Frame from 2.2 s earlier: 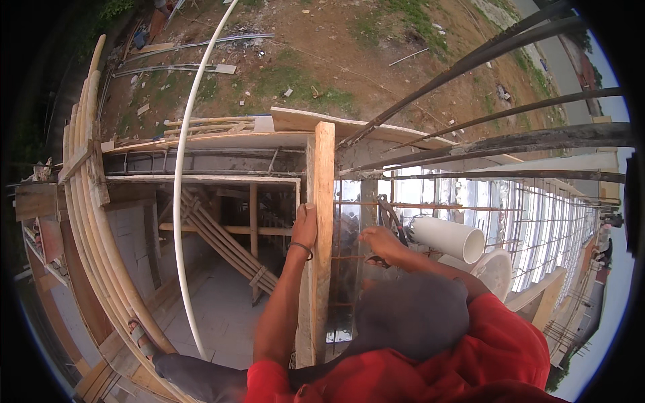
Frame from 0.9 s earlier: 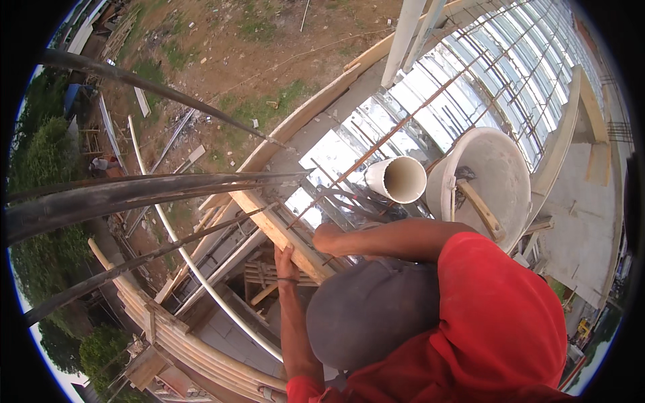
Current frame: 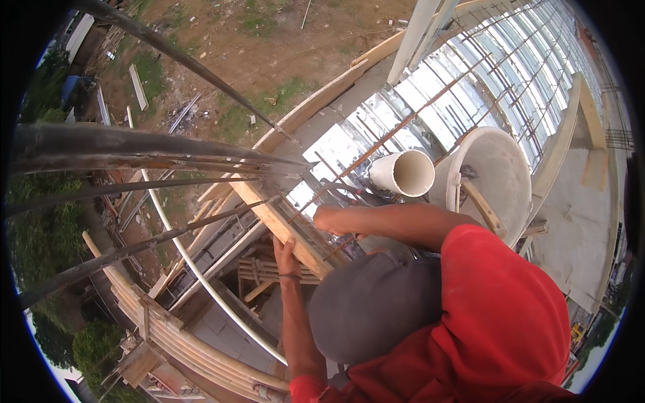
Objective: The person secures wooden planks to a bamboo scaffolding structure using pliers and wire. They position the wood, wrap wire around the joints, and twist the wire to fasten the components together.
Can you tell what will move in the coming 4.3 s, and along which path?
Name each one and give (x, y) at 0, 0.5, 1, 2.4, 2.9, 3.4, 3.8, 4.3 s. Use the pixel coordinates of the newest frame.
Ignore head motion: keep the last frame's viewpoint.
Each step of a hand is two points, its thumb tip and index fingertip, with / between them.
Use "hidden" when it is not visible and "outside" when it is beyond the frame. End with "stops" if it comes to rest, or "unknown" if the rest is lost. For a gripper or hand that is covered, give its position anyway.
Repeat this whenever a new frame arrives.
thin tie wire: hidden hidden hidden hidden (270, 236) (263, 246) (259, 247) (261, 236)
left hand: (292, 239)/(284, 224) (295, 233)/(291, 220) (269, 223)/(266, 218) (216, 228)/(220, 228) (291, 223)/(285, 220) (288, 229)/(281, 221) (295, 229)/(275, 221) (278, 223)/(277, 217)
right hand: (321, 226)/(324, 229) (313, 216)/(310, 219) (320, 210)/(325, 212) (318, 212)/(325, 212) (310, 219)/(316, 216) (296, 220)/(295, 222) (296, 226)/(292, 227) (289, 217)/(293, 210)

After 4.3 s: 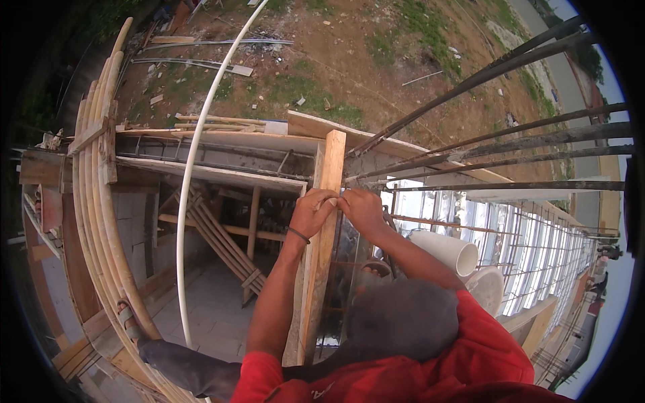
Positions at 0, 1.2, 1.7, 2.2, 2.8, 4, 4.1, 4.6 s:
long-handled pincer pliers: (389, 220) (389, 220) (389, 220) (385, 221) (370, 209) (378, 223) (378, 223) (379, 217)
left hand: (331, 199)/(334, 195) (343, 234)/(322, 211) (339, 237)/(314, 208) (339, 217)/(316, 184) (336, 218)/(317, 189) (342, 222)/(320, 190) stops
right hand: (338, 204)/(346, 203) (336, 219)/(340, 227) (349, 226)/(358, 217) (382, 232)/(394, 224) (380, 231)/(383, 218) (367, 236)/(373, 224) (369, 234)/(374, 221) (373, 217)/(385, 219)

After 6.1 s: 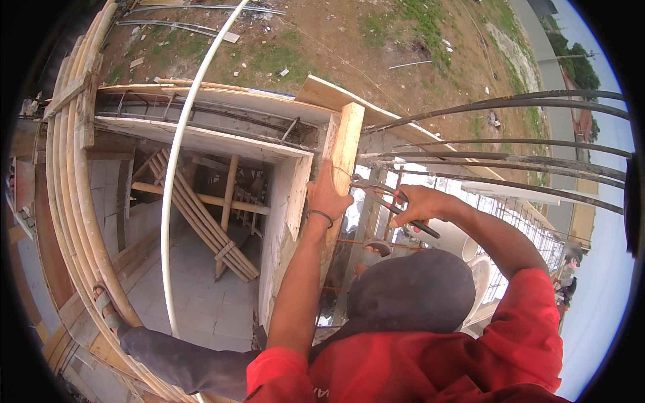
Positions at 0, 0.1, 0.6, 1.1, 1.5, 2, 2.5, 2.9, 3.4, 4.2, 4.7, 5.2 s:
left hand: (347, 197)/(325, 160) (347, 196)/(324, 158) (346, 198)/(324, 159) (344, 197)/(323, 161) (345, 197)/(325, 161) (345, 198)/(324, 162) (346, 198)/(325, 159) (346, 198)/(324, 161) (345, 198)/(325, 161) (347, 198)/(323, 161) (348, 204)/(325, 183) (345, 202)/(323, 181)
right hand: (394, 216)/(402, 207) (401, 210)/(410, 188) (400, 209)/(406, 215) (409, 210)/(417, 192) (406, 214)/(409, 218) (406, 203)/(408, 217) (424, 208)/(422, 200) (419, 205)/(420, 198) (412, 216)/(420, 213) (410, 212)/(395, 223) (416, 211)/(417, 183) (409, 206)/(404, 226)

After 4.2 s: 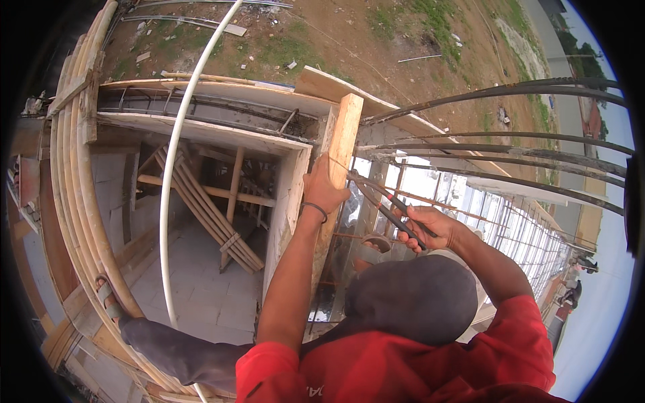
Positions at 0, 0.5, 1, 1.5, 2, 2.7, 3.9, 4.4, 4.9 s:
long-handled pincer pliers: (386, 203) (384, 181) (386, 198) (404, 210) (398, 212) (393, 210) (389, 205) (388, 225) (383, 270)
left hand: (346, 190)/(321, 152) (346, 196)/(323, 175) (344, 194)/(321, 172) (344, 172)/(319, 151) (353, 178)/(327, 157) (341, 160)/(323, 144) (326, 92)/(326, 79) (333, 91)/(334, 85) (314, 106)/(325, 85)
right hand: (408, 206)/(393, 217) (415, 204)/(416, 176) (407, 200)/(402, 221) (418, 244)/(406, 242) (404, 247)/(394, 246) (389, 240)/(386, 243) (384, 233)/(386, 235) (382, 258)/(381, 257) (372, 292)/(382, 286)

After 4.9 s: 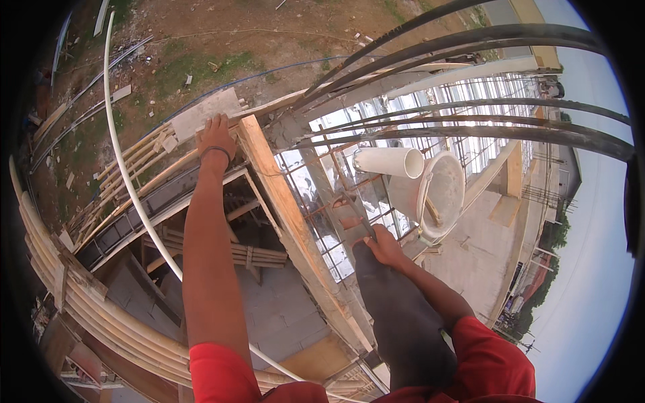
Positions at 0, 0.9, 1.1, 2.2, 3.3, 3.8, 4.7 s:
long-handled pincer pliers: (363, 222) (345, 191) (362, 193) (365, 199) stops
wooden-handled hatchet: hidden (442, 204) (442, 204) (442, 204) (419, 186) (452, 264) (277, 168)
left hand: (231, 141)/(226, 119) (208, 310)/(199, 295) (226, 305)/(217, 291) (311, 265)/(309, 260) (275, 261)/(274, 261) (210, 168)/(208, 165) (225, 113)/(222, 111)
right hand: (367, 241)/(372, 231) (361, 220)/(364, 214) (397, 220)/(396, 217) (399, 201)/(397, 202) (421, 189)/(422, 190) (441, 289)/(436, 284) (280, 203)/(285, 195)

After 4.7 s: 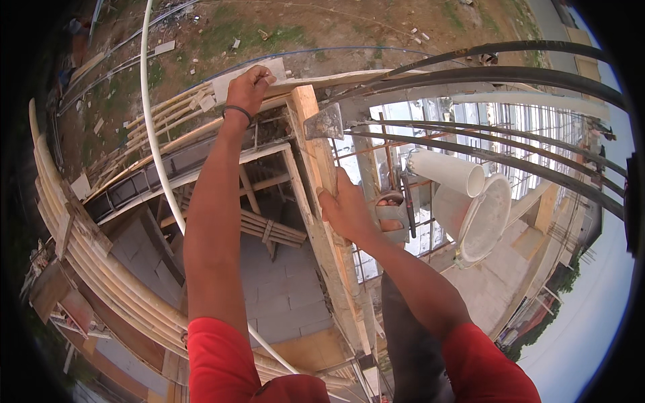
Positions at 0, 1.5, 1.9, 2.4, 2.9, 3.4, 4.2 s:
long-handled pincer pliers: (407, 199) (407, 199) (407, 199) (407, 199) (407, 199) (407, 199) (410, 185)
wooden-handled hatchet: (324, 151) (293, 87) (297, 91) (295, 88) (292, 90) (460, 241) hidden
left hand: (272, 78)/(268, 75) (259, 90)/(268, 80) (259, 93)/(268, 83) (259, 94)/(270, 81) (255, 95)/(266, 79) (246, 133)/(244, 103) (285, 356)/(275, 348)
right hand: (321, 192)/(327, 183) (290, 123)/(303, 118) (288, 127)/(298, 120) (282, 125)/(295, 121) (283, 128)/(296, 125) (448, 266)/(458, 260) (405, 192)/(415, 193)

